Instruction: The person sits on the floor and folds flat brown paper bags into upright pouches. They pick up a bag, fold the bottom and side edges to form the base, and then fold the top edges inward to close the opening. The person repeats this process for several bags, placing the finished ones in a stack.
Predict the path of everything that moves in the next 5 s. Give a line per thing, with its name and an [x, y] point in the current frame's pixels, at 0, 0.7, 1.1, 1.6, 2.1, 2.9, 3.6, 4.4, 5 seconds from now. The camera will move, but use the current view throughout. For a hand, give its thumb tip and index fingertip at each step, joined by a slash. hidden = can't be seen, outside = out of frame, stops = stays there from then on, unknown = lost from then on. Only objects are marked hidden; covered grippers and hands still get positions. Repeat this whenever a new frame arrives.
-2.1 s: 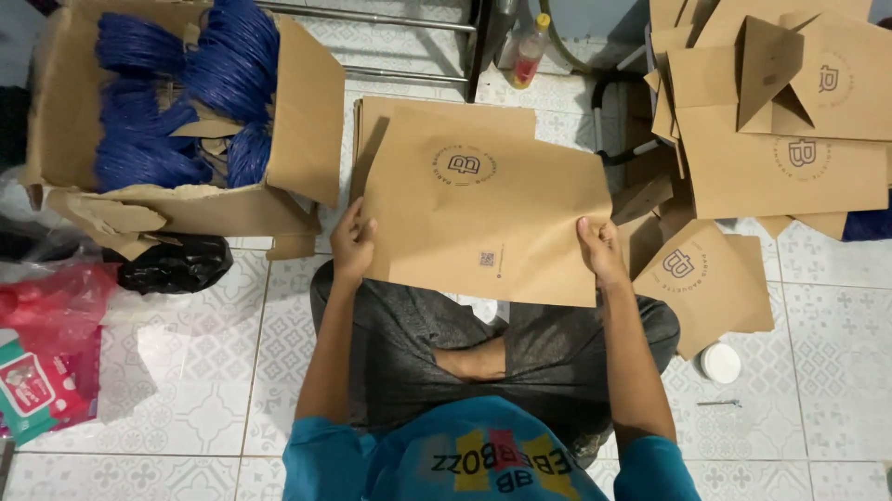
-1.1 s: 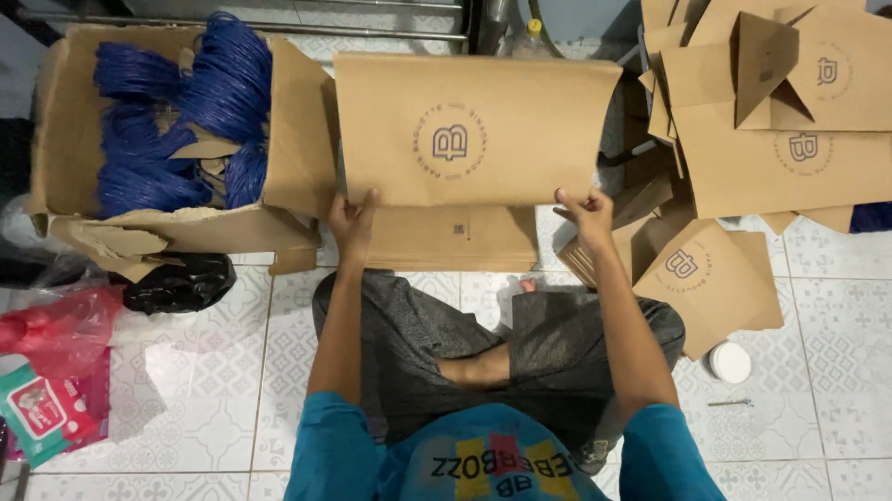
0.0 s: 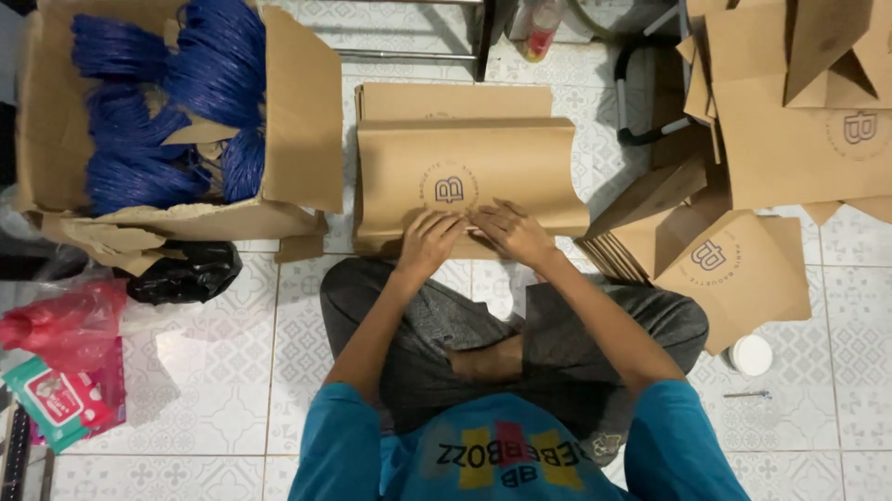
brown paper bag with logo: [470, 188] [492, 261] [465, 285] [477, 275] [456, 244] [450, 187] [464, 224] [495, 211] [497, 254]
left hand: [460, 227]/[467, 221] [486, 258]/[496, 256] [462, 255]/[466, 252] [372, 236]/[375, 235] [361, 208]/[362, 193] [434, 250]/[437, 249] [495, 321]/[503, 335] [470, 213]/[470, 199] [496, 259]/[497, 250]
right hand: [474, 229]/[472, 219] [507, 258]/[504, 255] [595, 261]/[587, 263] [630, 263]/[622, 261] [568, 208]/[561, 208] [443, 261]/[449, 243] [478, 148]/[479, 137] [510, 209]/[515, 207] [521, 256]/[521, 249]

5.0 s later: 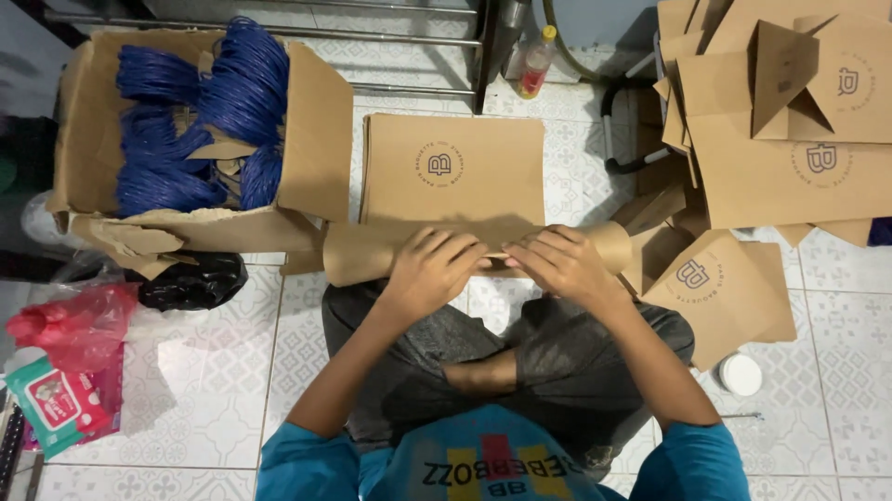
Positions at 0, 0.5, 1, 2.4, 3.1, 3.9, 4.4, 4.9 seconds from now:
brown paper bag with logo: [488, 250] [485, 259] [473, 260] [501, 254] [477, 246] [531, 184] [467, 173] [449, 197]
left hand: [487, 254]/[487, 245] [475, 282]/[466, 262] [468, 282]/[468, 284] [530, 283]/[549, 287] [418, 264]/[434, 262] [387, 252]/[381, 239] [427, 222]/[406, 202] [403, 231]/[376, 209]
right hand: [510, 254]/[510, 247] [546, 262]/[553, 261] [573, 272]/[582, 271] [600, 296]/[594, 290] [615, 268]/[612, 267] [746, 186]/[728, 209] [563, 221]/[601, 207] [482, 215]/[493, 189]

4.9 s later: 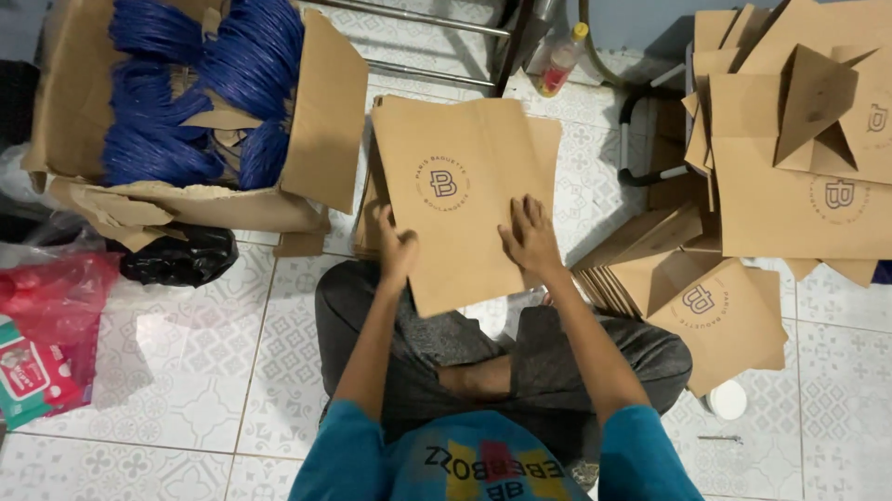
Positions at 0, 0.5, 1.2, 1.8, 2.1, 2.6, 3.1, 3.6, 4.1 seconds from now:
brown paper bag with logo: [467, 202] [470, 208] [470, 213] [489, 243] [497, 271] [494, 280] [493, 231] [494, 196] [486, 141]
left hand: [414, 232]/[388, 205] [429, 225]/[418, 223] [421, 242]/[415, 231] [448, 269]/[439, 249] [463, 297]/[471, 280] [464, 324]/[455, 281] [419, 238]/[400, 238] [455, 193]/[434, 171] [430, 141]/[419, 139]
right hand: [499, 226]/[514, 199] [485, 214]/[499, 213] [571, 188]/[567, 183] [561, 233]/[564, 215] [590, 274]/[547, 250] [554, 318]/[569, 255] [562, 232]/[568, 226] [552, 184]/[548, 192] [543, 152]/[547, 145]

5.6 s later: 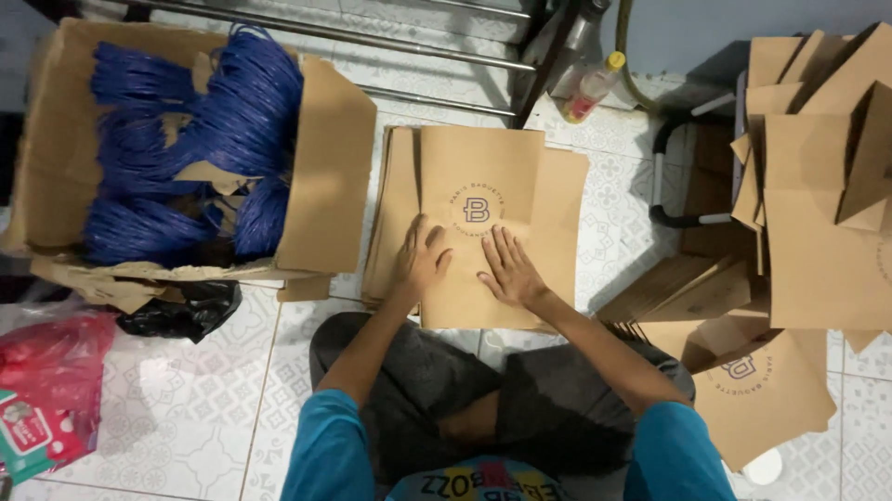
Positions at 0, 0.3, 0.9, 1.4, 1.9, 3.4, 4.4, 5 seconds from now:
brown paper bag with logo: [481, 227] [482, 219] [474, 221] [470, 223] [479, 227] [481, 247] [583, 345] [604, 336]
left hand: [453, 254]/[443, 228] [450, 245]/[445, 223] [447, 248]/[439, 223] [444, 251]/[447, 221] [439, 247]/[447, 207] [402, 287]/[382, 264] [564, 368]/[584, 347] [563, 402]/[565, 378]
right hand: [478, 276]/[482, 237] [448, 233]/[444, 207] [430, 135]/[443, 115] [457, 174]/[462, 139] [434, 246]/[439, 205] [500, 302]/[500, 306] [631, 429]/[618, 366] [616, 392]/[600, 355]

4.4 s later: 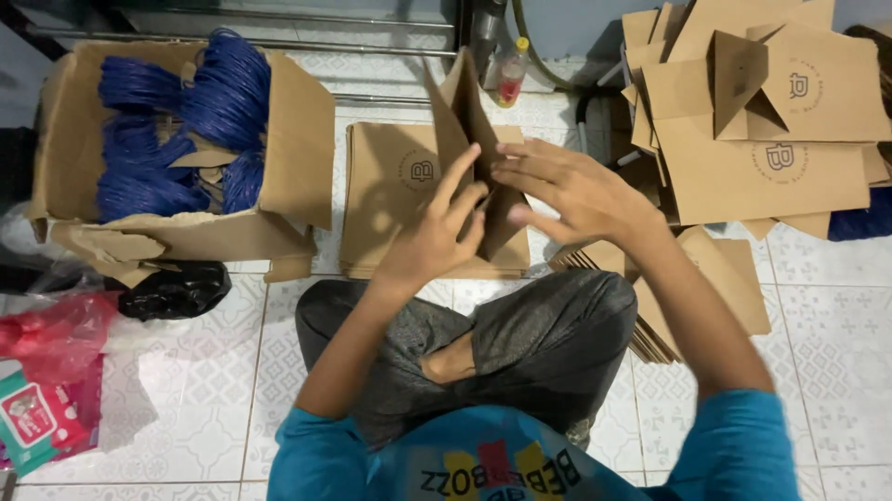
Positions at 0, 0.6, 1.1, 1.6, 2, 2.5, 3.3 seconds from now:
brown paper bag with logo: [477, 174] [500, 181] [504, 182] [495, 178] [495, 167] [490, 174] [497, 176]
left hand: [478, 215]/[487, 192] [473, 228]/[473, 211] [463, 236]/[460, 209] [453, 208]/[461, 173] [475, 236]/[480, 211] [482, 238]/[483, 224] [478, 242]/[485, 241]
right hand: [507, 210]/[495, 173] [522, 233]/[511, 215] [516, 256]/[530, 245] [534, 222]/[539, 167] [507, 239]/[516, 216] [510, 239]/[507, 228] [497, 244]/[503, 238]

